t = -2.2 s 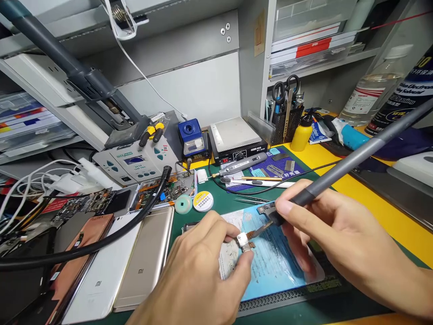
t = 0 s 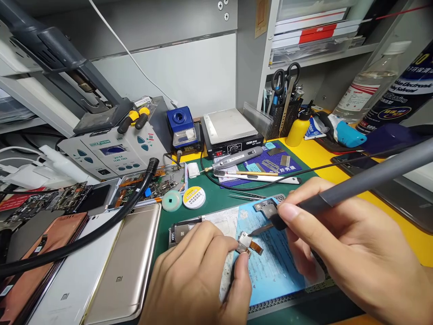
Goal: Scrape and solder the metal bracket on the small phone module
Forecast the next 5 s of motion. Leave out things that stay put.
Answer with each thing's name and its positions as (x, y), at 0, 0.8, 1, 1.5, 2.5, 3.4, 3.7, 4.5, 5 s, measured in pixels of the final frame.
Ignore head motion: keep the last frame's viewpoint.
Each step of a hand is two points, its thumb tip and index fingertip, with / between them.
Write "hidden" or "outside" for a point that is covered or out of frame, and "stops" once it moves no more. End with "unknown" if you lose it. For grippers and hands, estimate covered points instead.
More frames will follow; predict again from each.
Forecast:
gray soldering iron: (352, 188) (348, 191) (347, 192) (344, 200) (354, 202) (352, 227) (352, 228) (355, 227) (359, 191)
left hand: (232, 252)/(240, 255) (235, 251)/(240, 256) (234, 252)/(240, 257) (234, 254)/(241, 259) (234, 253)/(241, 258) (232, 252)/(239, 259) (232, 252)/(239, 259) (232, 253)/(239, 259) (228, 246)/(239, 245)
right hand: (269, 223)/(285, 223) (267, 219)/(280, 222) (267, 217)/(280, 222) (276, 219)/(282, 227) (275, 225)/(281, 226) (273, 232)/(281, 242) (274, 233)/(284, 249) (275, 231)/(289, 252) (284, 207)/(286, 221)

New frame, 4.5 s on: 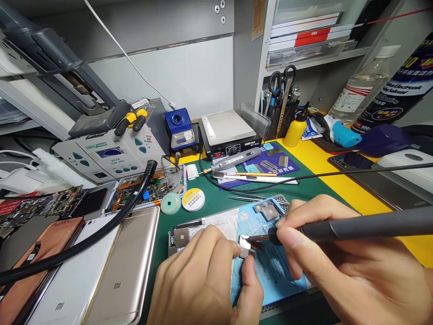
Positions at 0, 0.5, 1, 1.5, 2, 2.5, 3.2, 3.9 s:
gray soldering iron: (354, 227) (358, 191) (356, 185) (351, 188) (356, 186) (350, 187) (343, 191) (341, 200)
left hand: (233, 255)/(240, 262) (229, 248)/(240, 247) unknown
right hand: (276, 233)/(291, 253) (284, 208)/(287, 222) (285, 198)/(290, 218) (286, 204)/(292, 223) (274, 196)/(285, 196) (276, 216)/(285, 226) (272, 215)/(278, 224) (272, 226)/(279, 231)

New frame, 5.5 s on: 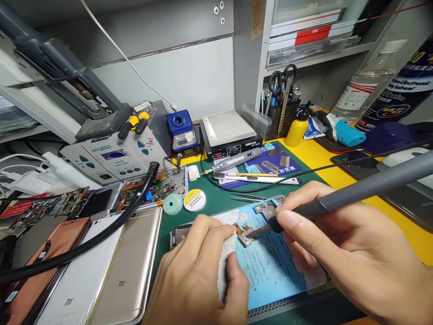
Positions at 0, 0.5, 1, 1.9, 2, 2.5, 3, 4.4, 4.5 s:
gray soldering iron: (348, 195) (371, 159) (374, 150) (384, 153) (383, 153) (384, 154) (390, 152) (391, 202) (400, 192)
small phone module with metal bracket and flex cable: (246, 237) (245, 236) (249, 237) (246, 235) (245, 232) (241, 228) (248, 235) (274, 242) (263, 242)
left hand: (225, 250)/(237, 234) (227, 236)/(237, 238) (233, 252)/(237, 250) (239, 246)/(236, 251) (237, 243)/(235, 241) (236, 242)/(240, 240) (250, 233)/(238, 250) (274, 231)/(253, 270) (264, 235)/(247, 273)
right hand: (277, 215)/(281, 224) (277, 191)/(297, 213) (284, 179)/(296, 200) (282, 183)/(282, 191) (281, 183)/(281, 190) (284, 184)/(282, 191) (292, 173)/(290, 189) (284, 206)/(270, 189) (291, 183)/(277, 180)

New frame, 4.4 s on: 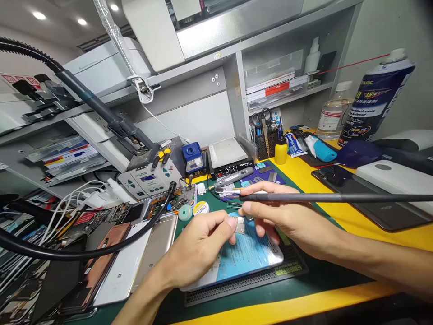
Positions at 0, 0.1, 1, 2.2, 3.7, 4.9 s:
gray soldering iron: (299, 198) (302, 192) (275, 199) (276, 203) (281, 203) (280, 205)
small phone module with metal bracket and flex cable: (239, 226) (233, 226) (225, 238) stops
left hand: (238, 218)/(230, 246) (233, 221)/(226, 249) (221, 233)/(212, 257) (222, 235)/(214, 260) (220, 233)/(216, 256) (221, 232)/(214, 258)
right hand: (240, 202)/(241, 195) (245, 190)/(245, 189) (242, 217)/(248, 225) (236, 226)/(245, 229) (239, 231)/(246, 231) (238, 230)/(245, 230)

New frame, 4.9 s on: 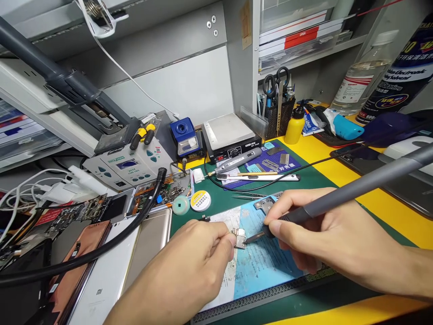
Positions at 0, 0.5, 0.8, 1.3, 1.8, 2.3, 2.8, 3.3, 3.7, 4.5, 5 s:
gray soldering iron: (332, 200) (329, 206) (329, 206) (328, 206) (326, 208) (326, 207) (328, 203) (331, 202) (332, 206) (323, 173) (331, 176)
left hand: (234, 233)/(226, 266) (233, 236)/(224, 270) (233, 233)/(225, 267) (232, 234)/(225, 267) (232, 236)/(219, 269) (230, 238)/(216, 272) (227, 235)/(224, 268) (232, 233)/(227, 263) (231, 235)/(226, 266) (234, 230)/(223, 269) (225, 245)/(238, 232)
right hand: (263, 236)/(273, 234) (263, 227)/(274, 237) (261, 231)/(275, 239) (264, 223)/(275, 237) (260, 226)/(275, 239) (263, 224)/(276, 238) (263, 223)/(273, 234) (263, 228)/(273, 234) (264, 229)/(276, 238) (267, 198)/(289, 213) (272, 198)/(295, 214)

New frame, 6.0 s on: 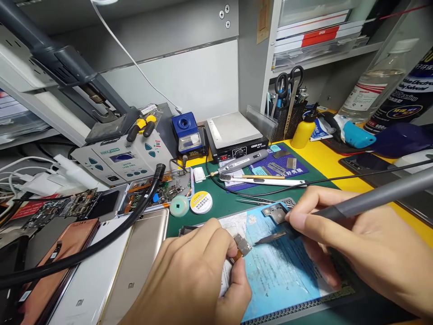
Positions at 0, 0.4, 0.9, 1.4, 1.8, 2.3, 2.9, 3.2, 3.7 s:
gray soldering iron: (354, 206) (356, 220) (355, 220) (355, 234) (357, 246) (355, 250) (355, 252) (358, 255) (359, 252)
left hand: (224, 257)/(231, 263) (226, 255)/(233, 259) (233, 253)/(234, 249) (232, 250)/(238, 245) stops
right hand: (288, 211)/(303, 237) (284, 218)/(297, 245) (285, 219)/(287, 226) (286, 233)/(293, 240) (294, 246)/(296, 249) (293, 247)/(296, 255) (277, 250)/(282, 240) (296, 252)/(295, 256) (294, 250)/(295, 255)

